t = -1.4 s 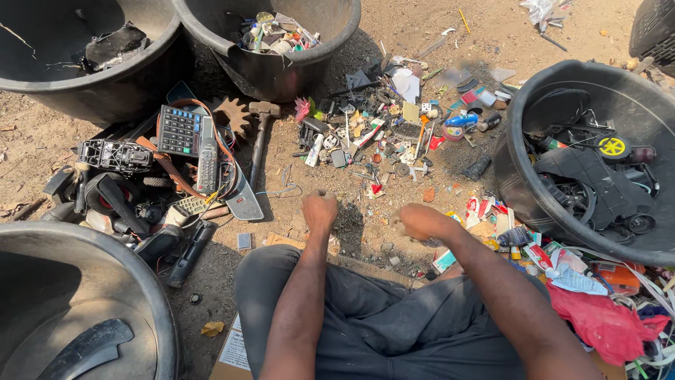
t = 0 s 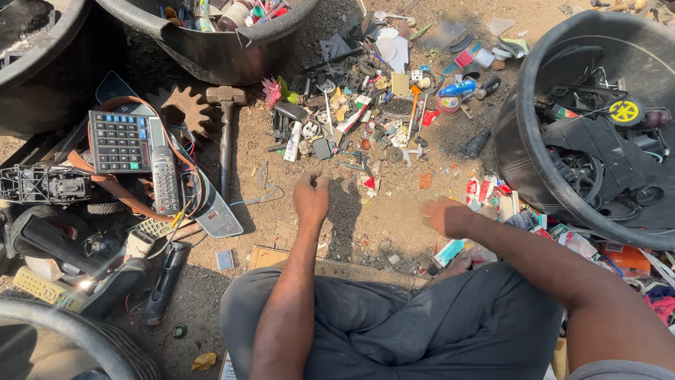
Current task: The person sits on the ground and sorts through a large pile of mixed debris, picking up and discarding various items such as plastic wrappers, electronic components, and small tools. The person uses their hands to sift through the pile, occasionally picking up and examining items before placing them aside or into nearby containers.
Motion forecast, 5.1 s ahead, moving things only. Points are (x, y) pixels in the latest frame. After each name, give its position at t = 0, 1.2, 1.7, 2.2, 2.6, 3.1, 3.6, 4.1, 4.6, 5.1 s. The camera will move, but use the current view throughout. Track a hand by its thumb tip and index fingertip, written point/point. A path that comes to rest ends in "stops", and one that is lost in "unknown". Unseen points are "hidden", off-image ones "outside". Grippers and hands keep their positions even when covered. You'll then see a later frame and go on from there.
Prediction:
bunch of small red and dark scraps: hidden (334, 205) (332, 197) (331, 191) (312, 182) (317, 179) (326, 183) (379, 228) (517, 182) hidden
left hand: (324, 177)/(318, 173) (328, 176)/(334, 184) (326, 176)/(331, 180) (324, 177)/(328, 180) (316, 181)/(310, 178) (317, 172)/(314, 164) (311, 165)/(328, 169) (361, 206)/(358, 197) (304, 184)/(312, 187) (360, 207)/(348, 206)
right hand: (435, 229)/(428, 223) (350, 190)/(350, 188) (349, 177)/(352, 160) (358, 168)/(361, 166) (386, 160)/(387, 158) (377, 146)/(376, 139) (361, 182)/(350, 179) (386, 209)/(371, 209) (529, 169)/(524, 164) outside

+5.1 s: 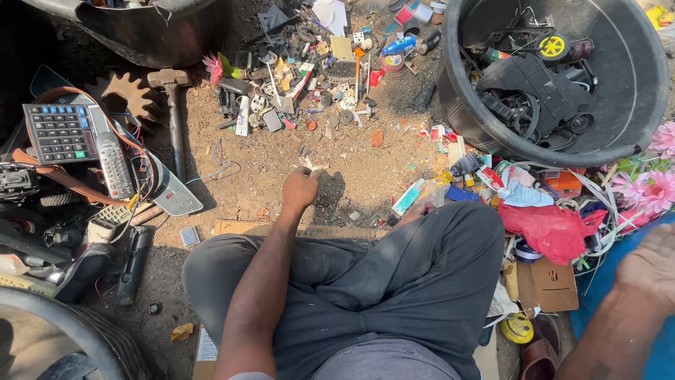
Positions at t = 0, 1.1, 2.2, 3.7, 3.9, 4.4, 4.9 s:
pink artificial flower: (213, 69) (213, 69) (213, 69) (314, 128) stops
flattened white tube: (243, 116) (243, 116) (243, 116) (256, 135) (304, 213) stops
flat grey plastic piece: hidden hidden hidden hidden (337, 159) (337, 159) (339, 183)
lime green plastic piece: (237, 74) (237, 74) (237, 74) (328, 137) (336, 140) stops
left hand: (317, 171)/(307, 174) (292, 163)/(289, 166) (298, 164)/(282, 155) (294, 112)/(284, 129) (243, 97)/(222, 100) (297, 130)/(284, 126) (293, 159)/(286, 152)
right hand: (671, 241)/(658, 224) (364, 187)/(368, 179) (405, 181)/(409, 159) (344, 218)/(332, 200) (343, 217)/(329, 198) (340, 214)/(330, 194) (341, 205)/(335, 186)

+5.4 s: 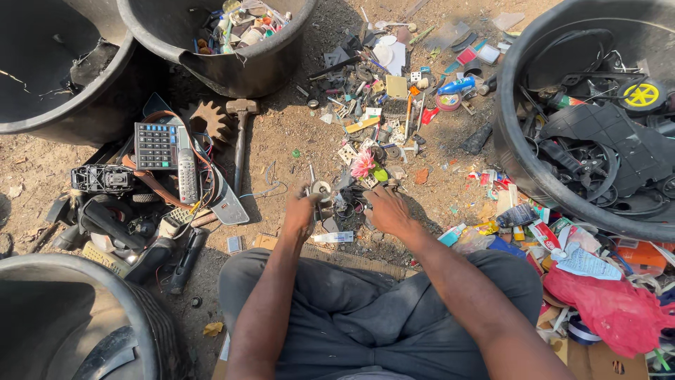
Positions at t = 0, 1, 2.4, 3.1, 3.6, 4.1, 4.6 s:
bunch of white and metal electrical scraps: hidden (365, 210) (407, 211) (409, 210) (396, 215) (383, 215) (381, 215)
left hand: (323, 193)/(320, 181) (363, 213)/(370, 200) (340, 209)/(336, 209) (325, 186)/(329, 194) (346, 204)/(341, 186) (361, 201)/(359, 188) (366, 198)/(355, 181)
right hand: (366, 213)/(366, 194) (361, 210)/(357, 207) (385, 208)/(391, 205) (389, 200)/(395, 196) (380, 208)/(385, 202) (385, 196)/(380, 199) (382, 196)/(377, 195)

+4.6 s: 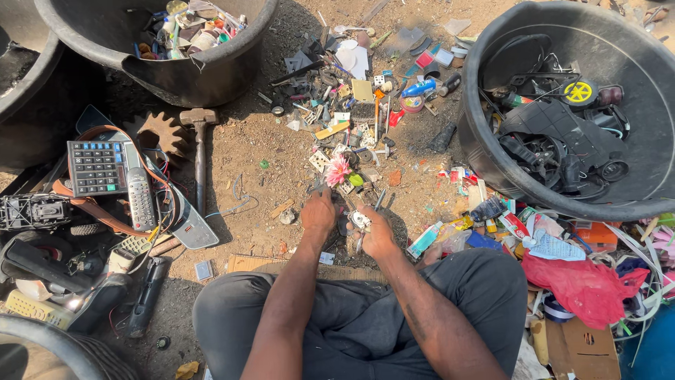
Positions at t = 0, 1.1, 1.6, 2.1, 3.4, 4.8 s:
bunch of white and metal electrical scraps: (360, 221) (562, 239) hidden hidden hidden hidden
flat grey plastic piece: (353, 223) (353, 223) (353, 223) hidden hidden (329, 182)
left hand: (342, 205)/(328, 188) (333, 237)/(325, 233) (354, 234)/(352, 233) (308, 213)/(308, 207) (300, 191)/(298, 183) (300, 184)/(304, 194)
right hand: (360, 202)/(354, 201) (588, 232)/(564, 224) (413, 232)/(411, 217) (331, 212)/(333, 209) (325, 211)/(330, 200) (325, 184)/(327, 182)

